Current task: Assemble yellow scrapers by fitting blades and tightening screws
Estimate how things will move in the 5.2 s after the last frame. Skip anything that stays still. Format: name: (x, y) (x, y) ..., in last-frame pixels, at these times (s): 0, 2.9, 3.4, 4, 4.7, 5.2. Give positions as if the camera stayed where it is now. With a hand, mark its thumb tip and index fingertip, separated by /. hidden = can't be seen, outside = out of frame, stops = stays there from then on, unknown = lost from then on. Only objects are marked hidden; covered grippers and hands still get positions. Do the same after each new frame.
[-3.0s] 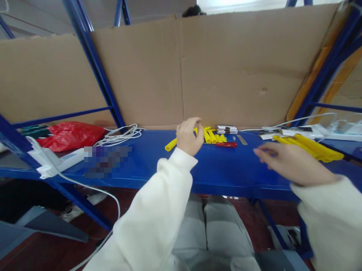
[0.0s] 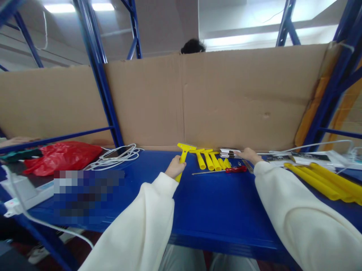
yellow T-shaped scraper: (183, 158) (208, 171) (211, 174) (214, 179) (221, 180) (215, 181)
black and white packaging card: (230, 151) (204, 168) (204, 167) (205, 163) (207, 161) (201, 164)
left hand: (185, 164)/(185, 161) (198, 157)/(202, 153) unknown
right hand: (232, 152)/(239, 154) (210, 162)/(213, 166) (213, 162)/(213, 163) (214, 160)/(213, 161) (215, 155)/(212, 153) (209, 160)/(210, 156)

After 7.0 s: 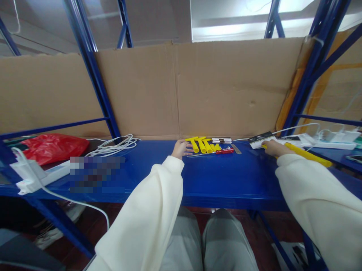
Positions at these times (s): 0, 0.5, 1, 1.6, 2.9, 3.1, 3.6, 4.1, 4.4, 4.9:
yellow T-shaped scraper: (266, 147) hidden hidden (272, 153) stops
red-handled screwdriver: (219, 152) (219, 152) (219, 152) (220, 152) (234, 154) (233, 154) (235, 156) (238, 156) stops
yellow T-shaped scraper: (194, 145) (194, 145) (194, 145) (194, 145) (185, 149) (186, 150) (185, 151) (186, 149) (187, 150) (191, 153)
left hand: (188, 143)/(186, 139) (189, 143)/(189, 140) (199, 154)/(199, 147) (197, 153)/(200, 151) (183, 153)/(181, 149) (184, 153)/(185, 147) (184, 154)/(188, 147) (186, 151)/(190, 145) (189, 151)/(194, 145) (191, 154)/(196, 148)
right hand: (266, 148)/(261, 144) (263, 147)/(260, 146) (246, 138)/(243, 136) (220, 151)/(217, 151) (235, 153)/(234, 154) (233, 152)/(232, 152) (237, 149)/(233, 150) (234, 144)/(231, 141) (234, 145)/(233, 144) unknown

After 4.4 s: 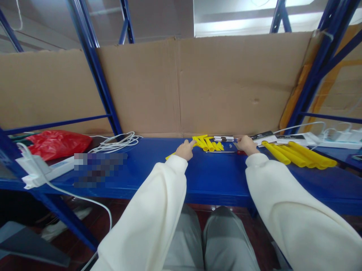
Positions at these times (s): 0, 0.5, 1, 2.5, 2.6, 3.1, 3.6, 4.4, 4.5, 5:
yellow T-shaped scraper: (189, 148) (193, 151) (193, 150) (196, 149) (196, 148) (198, 149) (203, 152) (203, 152) (203, 152) (198, 150)
grey metal scraper blade: (236, 145) (236, 145) hidden (208, 143) (208, 144) (208, 144) (218, 152) (218, 152) (217, 152) (208, 147)
left hand: (191, 149)/(196, 143) (193, 152)/(198, 146) (193, 151)/(198, 146) (197, 151)/(205, 145) (197, 151)/(205, 145) (200, 151)/(207, 145) (205, 153)/(214, 148) (205, 153)/(214, 149) (205, 152)/(213, 148) (200, 150)/(206, 146)

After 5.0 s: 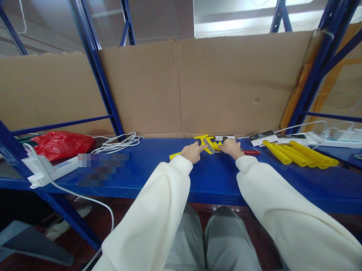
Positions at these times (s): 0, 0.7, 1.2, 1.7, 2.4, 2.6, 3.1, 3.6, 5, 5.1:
yellow blade clamp plate: (221, 145) (222, 145) (229, 137) (217, 141) (210, 149) (210, 149) (210, 152) stops
right hand: (219, 146)/(223, 145) (223, 144)/(223, 144) (232, 130)/(230, 131) (216, 140)/(216, 139) (209, 145)/(211, 147) (210, 145)/(211, 147) (208, 146)/(213, 147) (230, 144)/(225, 143) (232, 146)/(231, 147) (232, 146)/(232, 147)

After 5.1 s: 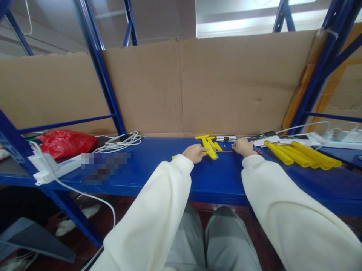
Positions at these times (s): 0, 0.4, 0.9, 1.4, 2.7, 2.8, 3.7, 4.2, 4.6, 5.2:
yellow T-shaped scraper: (202, 153) (202, 154) (202, 154) (202, 154) (199, 141) (201, 136) (193, 154) stops
grey metal scraper blade: (214, 151) (215, 152) (216, 153) (216, 153) hidden hidden (202, 136) stops
yellow blade clamp plate: (212, 152) (212, 153) (213, 153) (213, 154) (207, 139) (205, 134) (201, 139) stops
small metal screw: hidden hidden hidden hidden hidden (214, 139) (209, 142) stops
left hand: (205, 154)/(208, 149) (206, 155)/(209, 151) (206, 155)/(210, 150) (207, 155)/(210, 150) (204, 144)/(207, 139) (203, 139)/(202, 137) (202, 144)/(200, 142) (202, 145)/(202, 141) stops
right hand: (234, 146)/(233, 147) (234, 146)/(232, 147) (230, 146)/(232, 148) (232, 145)/(231, 146) (218, 140)/(216, 142) (214, 138)/(213, 141) (207, 142)/(210, 144) (206, 144)/(210, 146) stops

